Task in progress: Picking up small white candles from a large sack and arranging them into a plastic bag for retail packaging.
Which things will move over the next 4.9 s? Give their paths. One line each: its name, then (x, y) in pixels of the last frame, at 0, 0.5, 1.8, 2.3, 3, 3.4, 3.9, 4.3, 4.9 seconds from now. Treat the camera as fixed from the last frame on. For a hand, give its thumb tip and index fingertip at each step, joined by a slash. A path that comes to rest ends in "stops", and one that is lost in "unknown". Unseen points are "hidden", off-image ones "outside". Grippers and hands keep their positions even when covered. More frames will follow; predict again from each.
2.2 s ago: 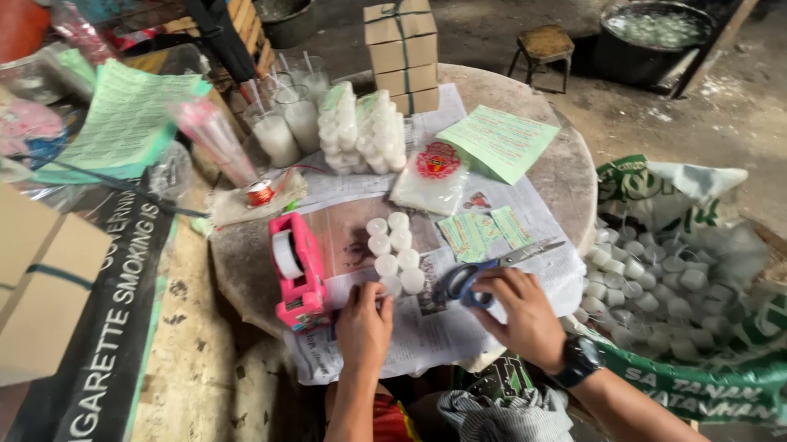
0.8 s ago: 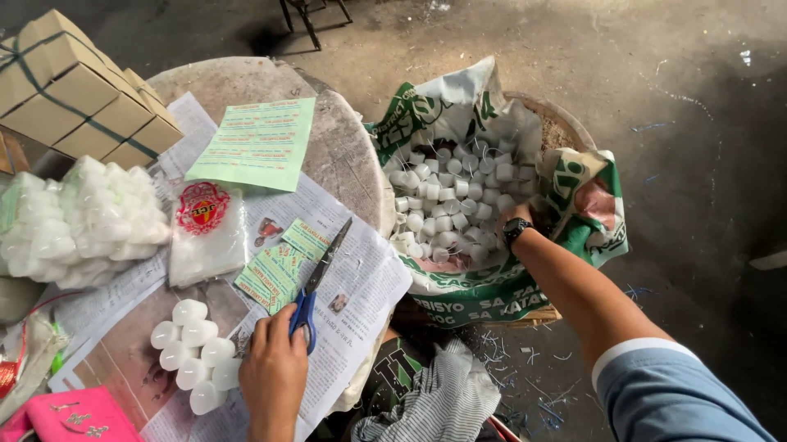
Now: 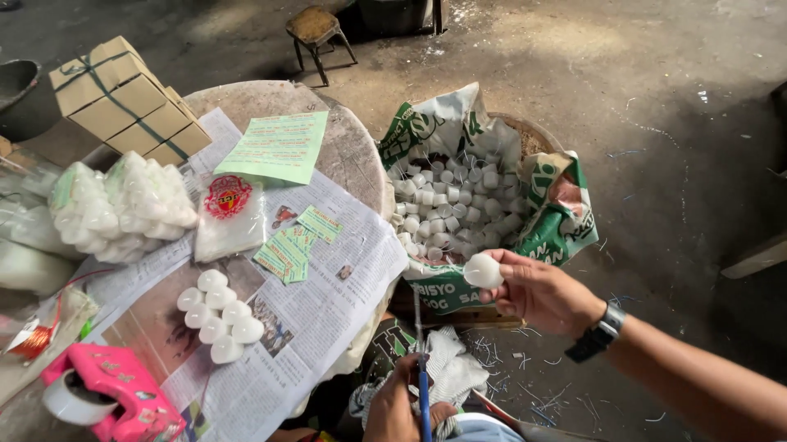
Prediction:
small white candle: (482, 270) (459, 316) (449, 323) (453, 314) (447, 328) (456, 319) (458, 317) (455, 309) (453, 308)
left hand: (455, 407)/(424, 360) (449, 404)/(414, 361) (447, 395)/(421, 382) (428, 388)/(387, 349) (414, 396)/(394, 348) (418, 398)/(395, 355) (426, 395)/(400, 360) (428, 398)/(408, 379) (384, 409)/(376, 343)
right hand: (501, 271)/(480, 260) (478, 323)/(456, 301) (459, 335)/(450, 310) (466, 320)/(445, 296) (468, 325)/(447, 327) (465, 324)/(449, 308) (463, 325)/(450, 304) (463, 320)/(454, 296) (463, 313)/(437, 288)

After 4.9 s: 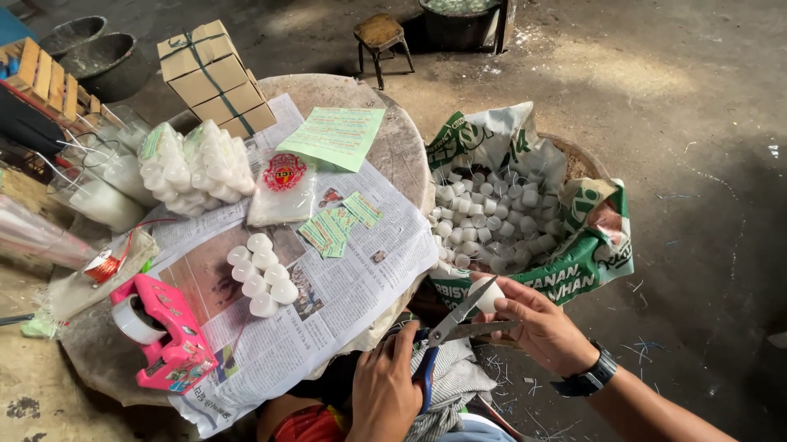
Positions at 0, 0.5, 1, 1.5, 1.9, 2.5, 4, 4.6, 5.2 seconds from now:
blue-handled scissors: (435, 340) (442, 339) (377, 279) (368, 253) (361, 260) stops
small white candle: (488, 296) (485, 301) (494, 293) (492, 299) (470, 312) (457, 333) (458, 337) (462, 341) (456, 337)
grey striped cloth: (453, 378) (453, 378) (453, 378) (453, 378) (421, 375) (383, 319) (377, 345) (371, 347) (368, 356)
left hand: (406, 378)/(410, 317) (403, 365)/(419, 324) (376, 320)/(361, 280) (371, 278)/(368, 269) (460, 361)/(450, 330) (424, 322)/(430, 317) (439, 354)/(443, 344) (433, 360)/(441, 347) (434, 376)/(449, 361)
right hand: (498, 300)/(475, 276) (500, 308)/(474, 290) (506, 309)/(489, 276) (500, 315)/(487, 279) (478, 327)/(464, 293) (460, 351)/(453, 320) (467, 341)/(449, 325) stops

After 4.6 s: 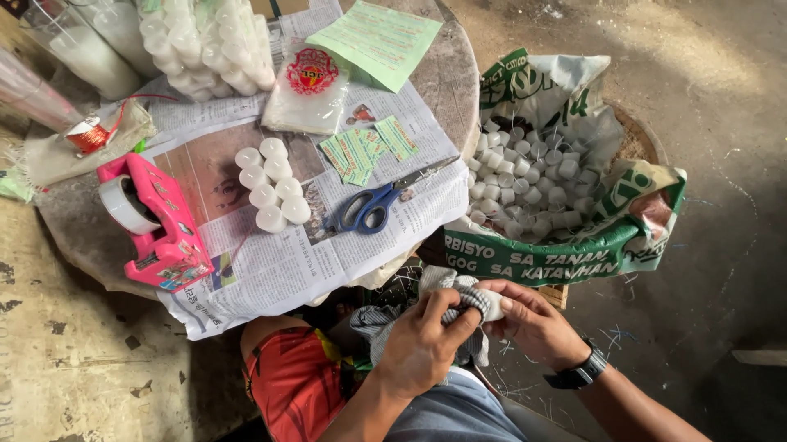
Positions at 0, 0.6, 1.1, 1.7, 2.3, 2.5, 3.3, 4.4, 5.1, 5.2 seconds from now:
small white candle: (491, 304) (486, 298) (492, 294) (484, 294) (468, 301) (456, 310) (430, 318) (280, 236) stops
grey striped cloth: (445, 309) (434, 313) (445, 322) (449, 317) (444, 324) (433, 318) (410, 331) (389, 329) (430, 313) (430, 313)
left hand: (464, 320)/(476, 309) (458, 335)/(481, 325) (451, 322)/(460, 310) (464, 342)/(485, 331) (444, 286)/(452, 269) (435, 281)/(439, 269) (381, 337)/(389, 327) (361, 331)/(370, 323) (433, 244)/(436, 237) (404, 204)/(405, 197)
right hand: (505, 302)/(478, 288) (498, 303)/(480, 283) (513, 295)/(486, 276) (499, 303)/(485, 273) (478, 318)/(472, 276) (457, 317)/(452, 274) (416, 340)/(406, 312) (283, 243)/(280, 232) (497, 227)/(499, 234) (523, 192)/(529, 208)

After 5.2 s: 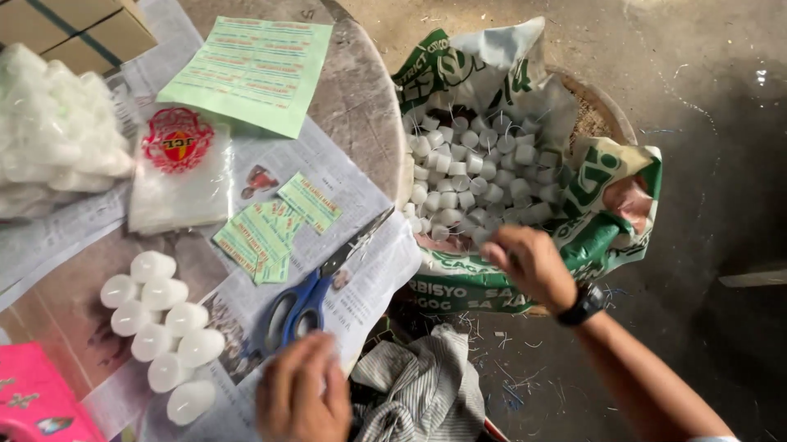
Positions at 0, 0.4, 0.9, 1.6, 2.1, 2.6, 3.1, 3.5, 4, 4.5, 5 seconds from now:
blue-handled scissors: (320, 280) (318, 274) (328, 281) (428, 419) (454, 441) outside (464, 439) outside outside outside outside
small white candle: hidden hidden (459, 146) (570, 397) (545, 422) (531, 441) (523, 428) (526, 406) (519, 432) (522, 425) (525, 414)
left hand: (330, 354)/(331, 336) (316, 305)/(303, 287) (311, 314)/(305, 287) outside/(452, 436) outside outside outside outside/(443, 439) outside outside outside
right hand: (485, 250)/(497, 261) (448, 165)/(450, 146) (460, 160)/(467, 139) (574, 429)/(562, 382) outside/(529, 388) outside/(513, 408) outside/(516, 411) (554, 431)/(513, 374) outside/(513, 404) outside/(539, 431) (517, 427)/(538, 415)

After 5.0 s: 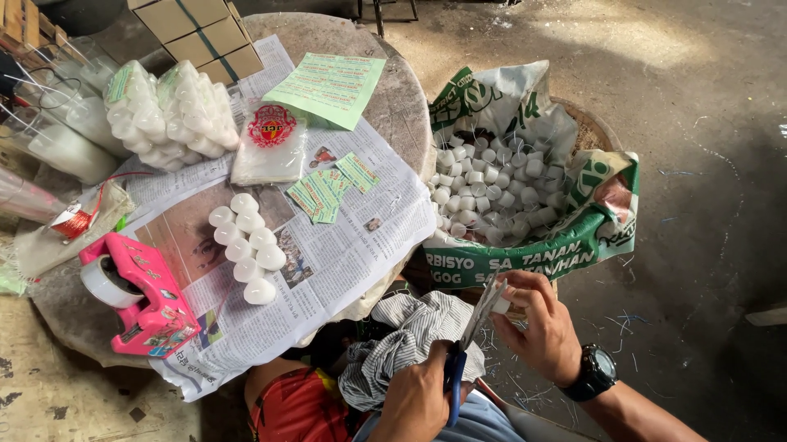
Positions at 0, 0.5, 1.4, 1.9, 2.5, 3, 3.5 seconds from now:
blue-handled scissors: (462, 345) (440, 343) (374, 263) (356, 214) (349, 227) stops
small white candle: (500, 298) (495, 288) (503, 280) (494, 287) (476, 301) (459, 322) (438, 349)
grey striped cloth: (409, 341) (409, 341) (409, 341) (409, 341) (445, 354) (458, 351) (450, 366)
left hand: (470, 382)/(449, 359) (458, 373)/(430, 335) (387, 297)/(365, 270) (352, 239)/(355, 222) (414, 330)/(396, 325) (442, 319)/(444, 302) (418, 321)/(424, 301)
right hand: (495, 312)/(509, 295) (500, 306)/(503, 272) (526, 283)/(506, 266) (515, 294)/(499, 273) (491, 309)/(478, 283) (476, 344)/(457, 311) (443, 375)/(422, 317)

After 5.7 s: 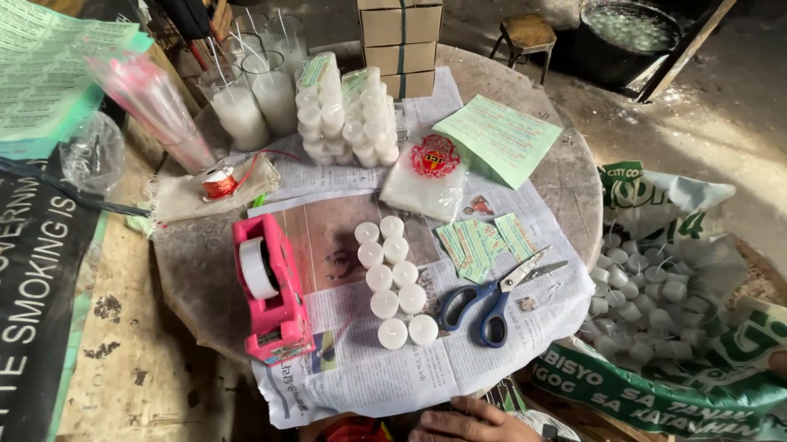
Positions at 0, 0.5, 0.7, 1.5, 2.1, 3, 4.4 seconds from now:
clear plastic bag: hidden hidden hidden hidden (436, 189) (427, 178) (467, 114)
pack of plastic bags with red logo: (427, 176) (427, 176) (427, 176) (427, 176) (427, 176) (443, 173) (435, 162)
right hand: outside/(415, 438) (449, 213)/(449, 195) (429, 203)/(430, 182) (442, 188)/(448, 186) (439, 199)/(441, 177) (425, 211)/(446, 151) (446, 200)/(439, 182)

